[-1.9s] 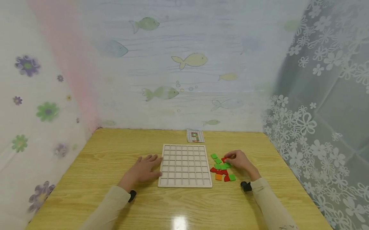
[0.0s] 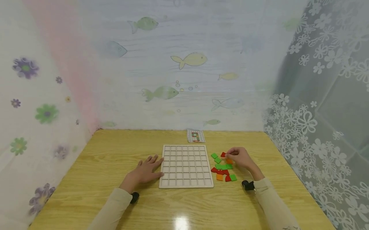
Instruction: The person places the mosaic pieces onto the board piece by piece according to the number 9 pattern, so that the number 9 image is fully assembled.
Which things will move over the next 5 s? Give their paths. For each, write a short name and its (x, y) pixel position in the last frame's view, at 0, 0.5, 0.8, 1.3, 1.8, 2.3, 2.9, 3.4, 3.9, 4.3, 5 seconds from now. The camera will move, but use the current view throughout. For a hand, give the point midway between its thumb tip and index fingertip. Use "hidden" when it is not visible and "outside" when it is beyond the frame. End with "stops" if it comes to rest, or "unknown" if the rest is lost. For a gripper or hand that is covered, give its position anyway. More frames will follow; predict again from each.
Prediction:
red mosaic piece with a cut corner: (223, 155) (225, 152) (226, 151) (225, 152) (219, 154) (214, 160) (204, 165) (198, 159) (197, 156) (194, 154) (194, 154)
right hand: (224, 156) (225, 151) (225, 150) (223, 150) (215, 154) (212, 158) (204, 165) (198, 159) (196, 156) (194, 154) (192, 153)

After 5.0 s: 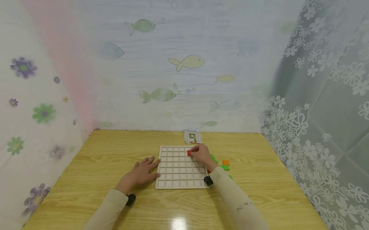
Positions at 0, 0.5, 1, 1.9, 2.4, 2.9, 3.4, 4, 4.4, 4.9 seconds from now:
right hand: (188, 152) (188, 154) (187, 155) (186, 154) (187, 154) (188, 153) (195, 151) (214, 161) stops

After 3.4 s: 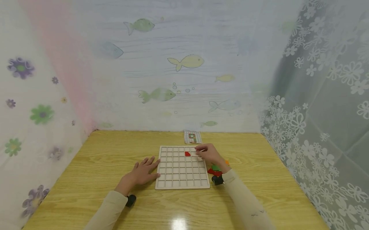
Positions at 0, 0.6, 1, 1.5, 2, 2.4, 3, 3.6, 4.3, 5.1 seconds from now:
right hand: (194, 151) (213, 161) (213, 163) (212, 162) (211, 162) (211, 163) (214, 159) stops

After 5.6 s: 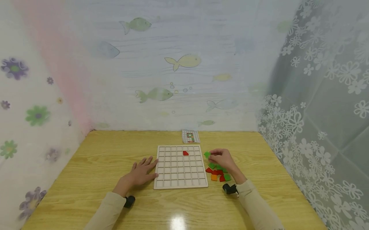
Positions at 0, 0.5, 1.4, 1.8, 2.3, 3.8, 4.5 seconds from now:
green square mosaic piece: (208, 155) (200, 158) (189, 156) (186, 155) (185, 155) stops
right hand: (207, 155) (201, 157) (189, 154) (186, 154) stops

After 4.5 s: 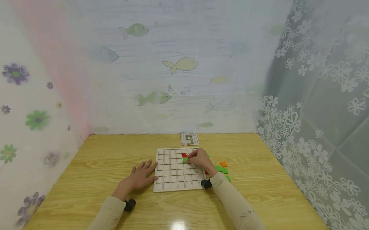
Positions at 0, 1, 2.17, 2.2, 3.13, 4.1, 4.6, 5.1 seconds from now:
orange square mosaic piece: (224, 164) (224, 164) (224, 164) (224, 164) (224, 164) (223, 163) (214, 160) (203, 160)
right hand: (186, 160) (185, 159) (214, 155) (215, 155) (222, 164) (221, 163) (212, 159) (201, 159)

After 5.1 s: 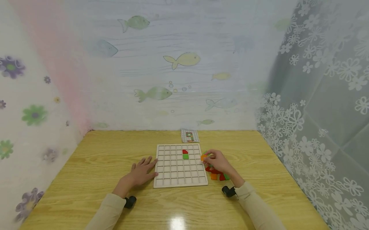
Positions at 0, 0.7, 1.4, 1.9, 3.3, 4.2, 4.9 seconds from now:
orange square mosaic piece: (204, 158) (194, 160) (189, 162) stops
right hand: (202, 157) (192, 159) (189, 162) stops

